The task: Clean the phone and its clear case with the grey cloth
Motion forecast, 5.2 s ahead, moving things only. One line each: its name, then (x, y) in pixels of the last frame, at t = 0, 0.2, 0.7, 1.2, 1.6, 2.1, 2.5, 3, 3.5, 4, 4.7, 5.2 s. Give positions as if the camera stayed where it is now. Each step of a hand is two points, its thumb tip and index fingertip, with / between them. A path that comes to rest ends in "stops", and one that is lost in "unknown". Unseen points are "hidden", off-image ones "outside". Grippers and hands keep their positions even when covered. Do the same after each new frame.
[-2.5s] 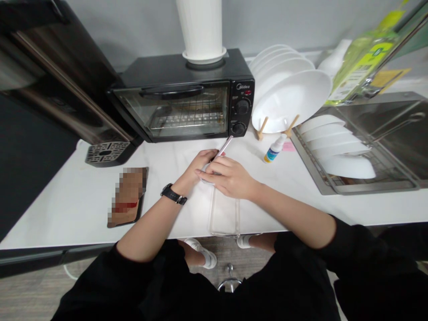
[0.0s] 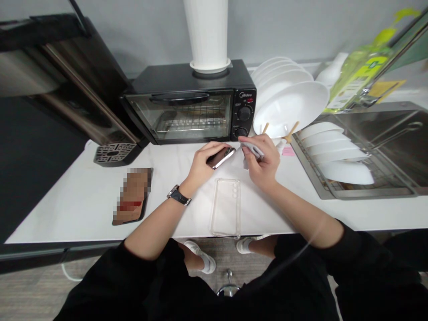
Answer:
grey cloth: (251, 152) (247, 154) (234, 163) (239, 156) (235, 160) (240, 156) (240, 156) (235, 161) (241, 155) (232, 167) (234, 164) (237, 158)
left hand: (230, 156)/(233, 149) (231, 161)/(234, 152) (224, 158)/(230, 151) (224, 156)/(230, 148) stops
right hand: (244, 147)/(238, 140) (241, 152)/(238, 145) (229, 165)/(225, 160) (232, 158)/(229, 155) (230, 162)/(228, 161) (232, 157)/(231, 157) (232, 155)/(233, 156) (229, 162)/(229, 163) (232, 155)/(235, 157) (227, 168)/(226, 168) (228, 165)/(228, 165) (231, 159)/(230, 159)

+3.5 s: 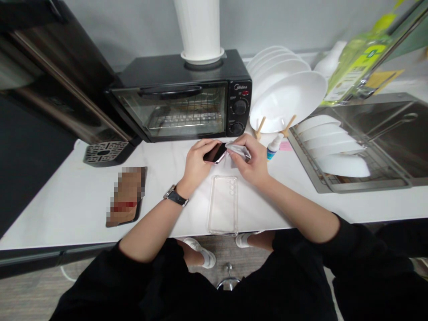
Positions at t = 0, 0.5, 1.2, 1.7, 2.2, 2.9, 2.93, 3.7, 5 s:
grey cloth: (237, 152) (228, 165) (230, 160) (233, 155) (238, 152) (240, 151) (241, 151) (228, 166) (241, 155)
right hand: (228, 152)/(231, 154) (223, 166)/(222, 165) (224, 162)/(224, 162) (226, 156)/(226, 155) (228, 152)/(231, 153) (229, 152)/(231, 152) (230, 151)/(232, 151) (223, 169)/(221, 165) (233, 155)/(232, 154)

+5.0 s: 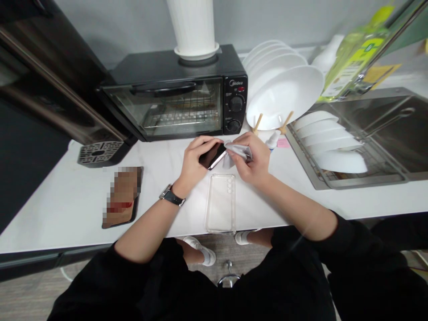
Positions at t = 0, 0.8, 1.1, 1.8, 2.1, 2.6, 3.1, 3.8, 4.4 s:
lilac smartphone: (213, 155) (214, 152) (210, 156) (215, 153) (214, 153) (196, 145) (207, 154) (217, 161) (205, 151)
grey cloth: (237, 152) (223, 166) (234, 157) (224, 168) (238, 151) (236, 147) (243, 139) (217, 148) (211, 167)
left hand: (219, 151)/(225, 144) (217, 153)/(221, 143) (221, 154)/(225, 145) (215, 152)/(221, 142) (221, 153)/(224, 142) (182, 121)/(209, 140) (206, 134)/(221, 138) (210, 137)/(223, 128) (190, 135)/(202, 124)
right hand: (229, 153)/(228, 152) (219, 168)/(215, 166) (227, 157)/(225, 156) (221, 170)/(213, 167) (230, 154)/(225, 148) (228, 144)/(226, 143) (234, 135)/(234, 135) (216, 150)/(208, 145) (210, 172)/(206, 171)

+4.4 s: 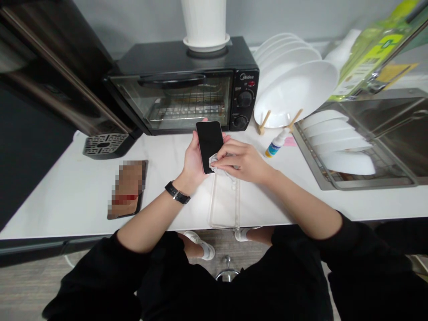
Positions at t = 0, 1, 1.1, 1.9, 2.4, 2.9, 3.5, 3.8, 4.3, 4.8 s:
lilac smartphone: (211, 147) (221, 153) (218, 150) (224, 158) (223, 154) (208, 145) (225, 158) (223, 153) (208, 145) (226, 160)
grey cloth: (217, 163) (215, 162) (214, 167) (235, 139) (220, 157) (223, 151) (230, 146) (218, 162) (222, 156) (234, 140)
left hand: (196, 130)/(209, 120) (208, 132)/(225, 122) (203, 131)/(217, 122) (216, 136)/(230, 130) (213, 133)/(225, 123) (192, 128)/(204, 114) (220, 134)/(230, 126) (212, 133)/(226, 121) (192, 129)/(205, 114) (220, 137)/(233, 130)
right hand: (215, 168)/(211, 167) (213, 164)/(208, 164) (211, 169)/(207, 169) (235, 137)/(227, 133) (216, 158)/(211, 157) (222, 154)/(215, 154) (230, 142)/(224, 137) (215, 160)/(210, 158) (221, 156)/(217, 156) (233, 139)/(227, 135)

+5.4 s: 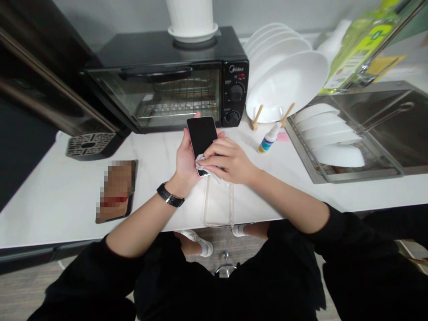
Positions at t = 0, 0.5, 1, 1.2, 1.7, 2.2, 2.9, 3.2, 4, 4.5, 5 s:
lilac smartphone: (203, 144) (210, 149) (219, 164) (218, 159) (201, 147) (218, 160) (205, 149) (202, 147) (216, 158) (202, 145) (219, 160)
grey cloth: (206, 168) (223, 141) (224, 141) (215, 151) (213, 158) (227, 137) (201, 167) (211, 155) (213, 151) (213, 157) (225, 134)
left hand: (187, 128)/(201, 115) (194, 128)/(205, 116) (215, 136)/(226, 131) (209, 133)/(219, 124) (184, 127)/(199, 112) (211, 136)/(230, 135) (189, 128)/(204, 118) (184, 125)/(198, 113) (208, 134)/(221, 123) (186, 123)/(199, 111) (212, 137)/(228, 135)
right hand: (202, 170)/(198, 168) (221, 140)/(218, 141) (222, 139)/(217, 135) (212, 151)/(207, 148) (211, 157)/(207, 158) (227, 132)/(222, 130) (203, 173)/(197, 171) (212, 157)/(206, 158) (211, 153)/(203, 149) (214, 158)/(207, 160) (226, 133)/(217, 129)

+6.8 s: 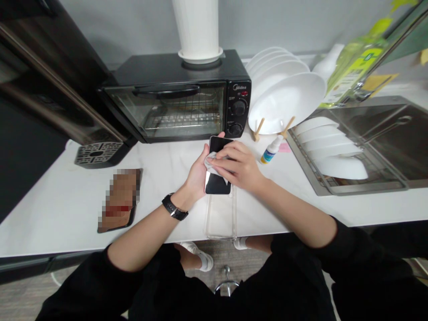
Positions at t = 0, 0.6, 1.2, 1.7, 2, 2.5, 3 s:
lilac smartphone: (219, 165) (212, 159) (218, 165) (212, 160) (218, 165) (219, 219) (223, 211)
grey cloth: (213, 165) (220, 157) (211, 166) (265, 188) (277, 196) stops
left hand: (207, 143)/(220, 134) (198, 139)/(211, 128) (207, 143)/(220, 136) (206, 139)/(219, 135) (215, 147)/(214, 135) (218, 193)/(215, 182) (218, 192)/(220, 183)
right hand: (213, 168)/(205, 165) (221, 156)/(215, 156) (209, 163)/(204, 161) (269, 187)/(267, 177) (240, 231)/(258, 195) (218, 257)/(233, 239) (222, 244)/(229, 224)

